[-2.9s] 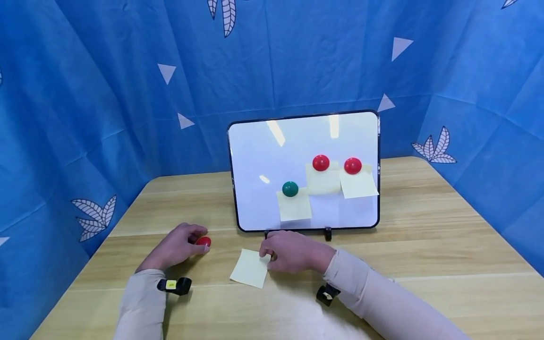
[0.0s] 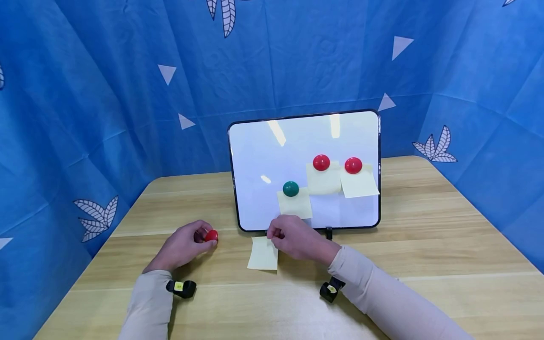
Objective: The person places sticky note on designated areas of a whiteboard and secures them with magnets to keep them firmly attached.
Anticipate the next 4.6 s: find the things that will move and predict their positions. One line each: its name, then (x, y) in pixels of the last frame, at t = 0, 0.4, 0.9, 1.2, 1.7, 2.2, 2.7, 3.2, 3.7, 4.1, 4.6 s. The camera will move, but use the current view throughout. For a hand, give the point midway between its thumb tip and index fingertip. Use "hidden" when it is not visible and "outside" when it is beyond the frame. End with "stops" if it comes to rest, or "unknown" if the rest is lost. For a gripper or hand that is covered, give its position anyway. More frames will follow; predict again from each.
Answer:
pale yellow sticky note: (264, 253) (265, 252) (266, 253) (266, 251) (266, 252) (264, 250) (265, 249) (266, 248) (266, 246) (265, 239) (265, 237)
round red magnet: (211, 236) (211, 234) (212, 232) (213, 231) (214, 231) (214, 230) (215, 229) (215, 227) (219, 225) (222, 225) (226, 225)
left hand: (210, 239) (211, 238) (211, 236) (212, 235) (212, 234) (213, 233) (214, 232) (215, 230) (219, 229) (222, 228) (226, 229)
right hand: (266, 242) (267, 240) (266, 240) (266, 241) (266, 242) (265, 239) (265, 238) (266, 237) (266, 234) (266, 227) (268, 225)

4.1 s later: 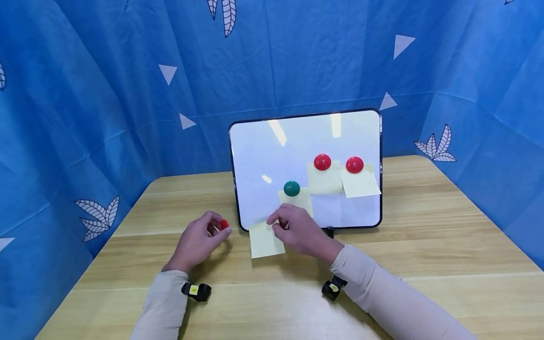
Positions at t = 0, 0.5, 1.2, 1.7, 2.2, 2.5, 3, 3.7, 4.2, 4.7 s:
pale yellow sticky note: (266, 239) (267, 237) (267, 230) (267, 230) (267, 228) (267, 226) (267, 217) (262, 205) (264, 191) (262, 185)
round red magnet: (223, 225) (227, 225) (230, 226) (231, 227) (232, 226) (233, 226) (234, 226) stops
left hand: (223, 228) (227, 229) (231, 231) (231, 231) (232, 231) (234, 230) (234, 231) (235, 231) stops
right hand: (268, 227) (269, 225) (272, 219) (272, 218) (272, 216) (272, 213) (272, 205) (266, 195) (268, 185) (265, 181)

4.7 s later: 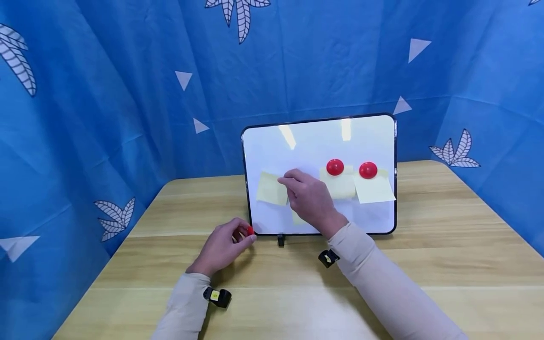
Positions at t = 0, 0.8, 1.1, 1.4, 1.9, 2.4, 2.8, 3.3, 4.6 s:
round red magnet: (249, 230) (252, 231) (252, 231) (253, 232) (254, 232) (255, 232) (256, 232) (253, 220) (264, 170)
left hand: (250, 236) (252, 237) (252, 237) (254, 237) (255, 238) (256, 238) (256, 238) (254, 224) (265, 170)

